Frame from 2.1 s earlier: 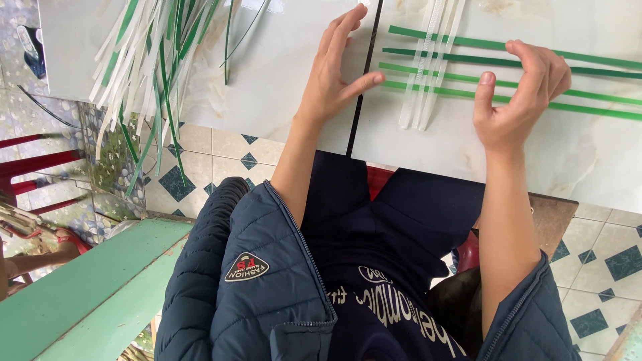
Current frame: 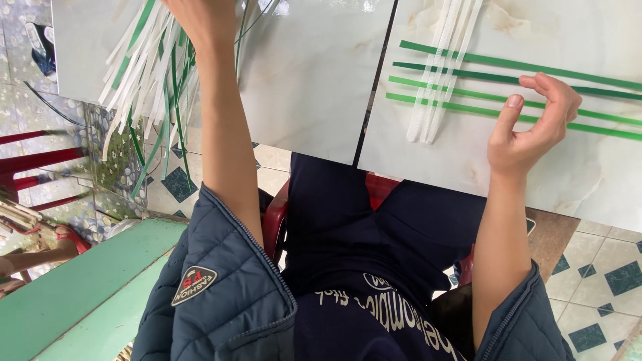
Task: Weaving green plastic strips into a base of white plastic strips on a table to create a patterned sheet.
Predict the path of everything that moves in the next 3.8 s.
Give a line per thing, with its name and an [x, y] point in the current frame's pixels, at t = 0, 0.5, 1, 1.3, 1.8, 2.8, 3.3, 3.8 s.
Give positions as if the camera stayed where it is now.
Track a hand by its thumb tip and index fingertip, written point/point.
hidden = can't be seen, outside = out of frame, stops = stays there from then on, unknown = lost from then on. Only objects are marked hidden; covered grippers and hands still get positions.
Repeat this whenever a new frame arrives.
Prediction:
translucent white plastic strip: hidden hidden hidden hidden [304, 28] [490, 119] [494, 81] [483, 58]
right hand: [522, 95]/[534, 80] [523, 96]/[536, 80] [523, 96]/[537, 80] [524, 96]/[537, 80] [524, 97]/[538, 82] [462, 153]/[453, 140] [484, 94]/[491, 78] [470, 64]/[483, 49]

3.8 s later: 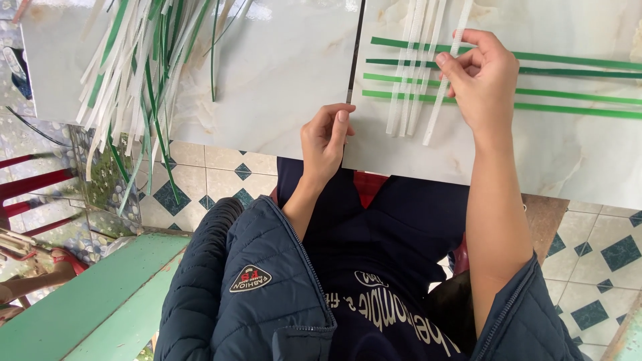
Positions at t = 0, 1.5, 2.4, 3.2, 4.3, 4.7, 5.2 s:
translucent white plastic strip: [454, 48] [555, 79] [510, 18] [503, 24] [523, 31] [523, 28] [511, 30]
medium green plastic strip: [522, 55] [522, 55] [522, 55] [522, 55] [513, 68] [514, 77] [511, 90]
left hand: [342, 113]/[353, 112] [365, 117]/[375, 116] [421, 94]/[435, 71] [412, 94]/[436, 68] [414, 93]/[435, 68] [418, 95]/[435, 72] [417, 94]/[435, 75]
right hand: [442, 55]/[454, 39] [546, 74]/[550, 82] outside [535, 7]/[523, 25] outside/[540, 8] outside/[534, 20] [529, 10]/[546, 13]

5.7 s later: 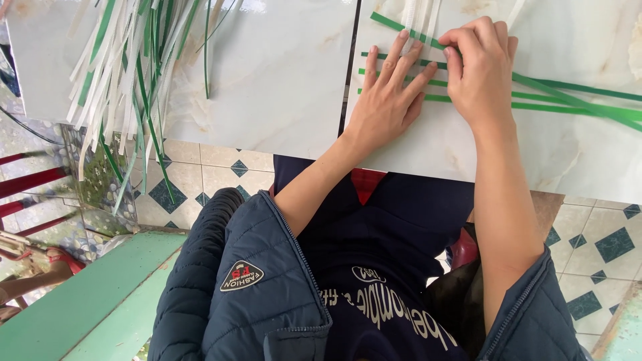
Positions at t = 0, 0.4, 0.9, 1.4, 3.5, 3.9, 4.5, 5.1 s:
translucent white plastic strip: [516, 12] [516, 12] [516, 12] [516, 12] [532, 49] [533, 47] [541, 60] [550, 51]
medium green plastic strip: [514, 77] [516, 63] [514, 55] [516, 57] [508, 53] stops
right hand: [455, 49]/[444, 46] [454, 47]/[442, 44] [456, 49]/[443, 43] [460, 59]/[439, 47] [548, 34]/[565, 27] [548, 30]/[562, 25] [551, 35]/[568, 29] [559, 35]/[564, 45]

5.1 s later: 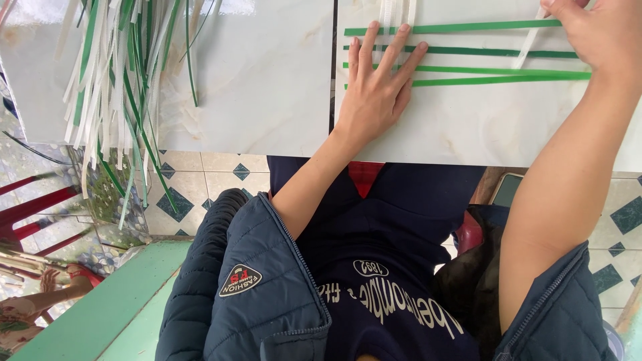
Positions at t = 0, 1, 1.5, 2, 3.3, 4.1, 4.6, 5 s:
translucent white plastic strip: [539, 18] [538, 18] [525, 32] hidden [439, 35] [414, 43] [415, 35] [414, 34]
left hand: [408, 74]/[425, 43] [408, 74]/[425, 43] [408, 74]/[425, 43] [409, 76]/[425, 45] [387, 73]/[413, 37] stops
right hand: [548, 1]/[553, 11] [548, 2]/[547, 13] [530, 16]/[543, 16] unknown

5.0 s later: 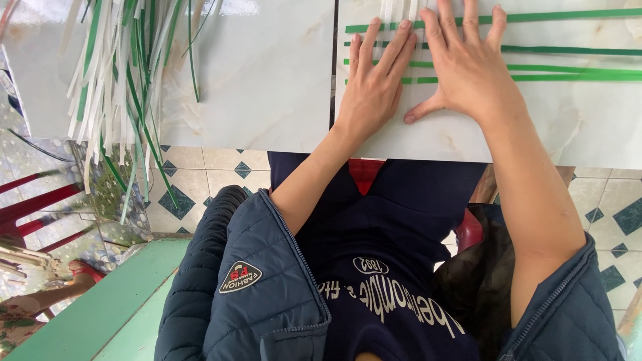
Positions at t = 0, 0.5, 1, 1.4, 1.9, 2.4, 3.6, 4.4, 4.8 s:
medium green plastic strip: [490, 20] [490, 20] [490, 20] [490, 20] [500, 27] [497, 27] [486, 32] stops
dark green plastic strip: [504, 49] [504, 49] [504, 49] [504, 49] [504, 49] [498, 40] [486, 37] stops
light green plastic strip: [508, 67] [508, 67] [508, 67] [508, 67] [508, 67] [506, 65] [497, 57] stops
light green plastic strip: [513, 78] [513, 78] [513, 78] [513, 78] [513, 78] [499, 80] [492, 69] stops
left hand: [390, 71]/[413, 34] [386, 69]/[409, 33] [341, 60]/[349, 30] [338, 59]/[331, 19] [372, 76]/[372, 54] [374, 84]/[378, 60] [389, 118]/[390, 93] [386, 113]/[393, 96] [388, 109]/[393, 95]
right hand: [404, 122]/[429, 11] [404, 113]/[433, 3] [412, 85]/[449, 17] [410, 86]/[455, 18] [407, 93]/[428, 45] [405, 90]/[418, 53] [396, 97]/[411, 56] [388, 98]/[411, 55] [391, 99]/[413, 55]

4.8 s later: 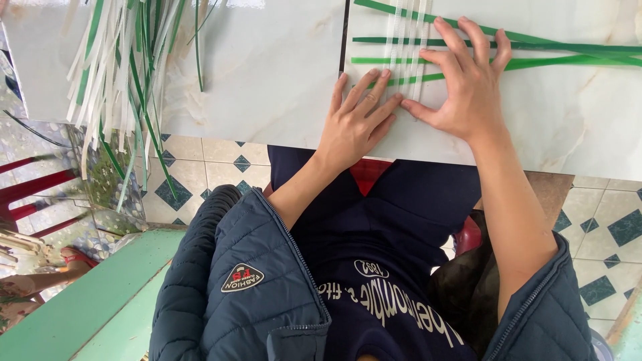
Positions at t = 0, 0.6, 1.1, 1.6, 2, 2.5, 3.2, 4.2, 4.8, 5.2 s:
medium green plastic strip: [496, 33] [513, 40] [518, 39] [532, 32] [525, 16] [524, 11] [509, 13] stops
dark green plastic strip: [494, 43] [514, 51] [524, 47] [533, 45] [527, 40] [526, 40] [507, 39] stops
light green plastic strip: [510, 61] [514, 69] [524, 64] [532, 60] [528, 52] [524, 53] [495, 57] stops
light green plastic strip: [506, 67] [510, 75] [518, 69] [525, 73] [504, 78] stops
left hand: [394, 109]/[400, 95] [393, 109]/[394, 82] [357, 77]/[348, 38] [401, 62]/outside [393, 51]/[382, 18] [389, 46]/[382, 19] [386, 46]/[378, 32] [365, 40]/outside [335, 20]/outside unknown
right hand: [398, 98]/[423, 55] [404, 92]/[425, 54] [462, 63]/[461, 24] [461, 61]/[455, 27] [460, 60]/[454, 22] [458, 58]/[458, 21] [452, 56]/[451, 44] [456, 53]/[471, 33] [470, 49]/[474, 40] [469, 48]/[470, 42]

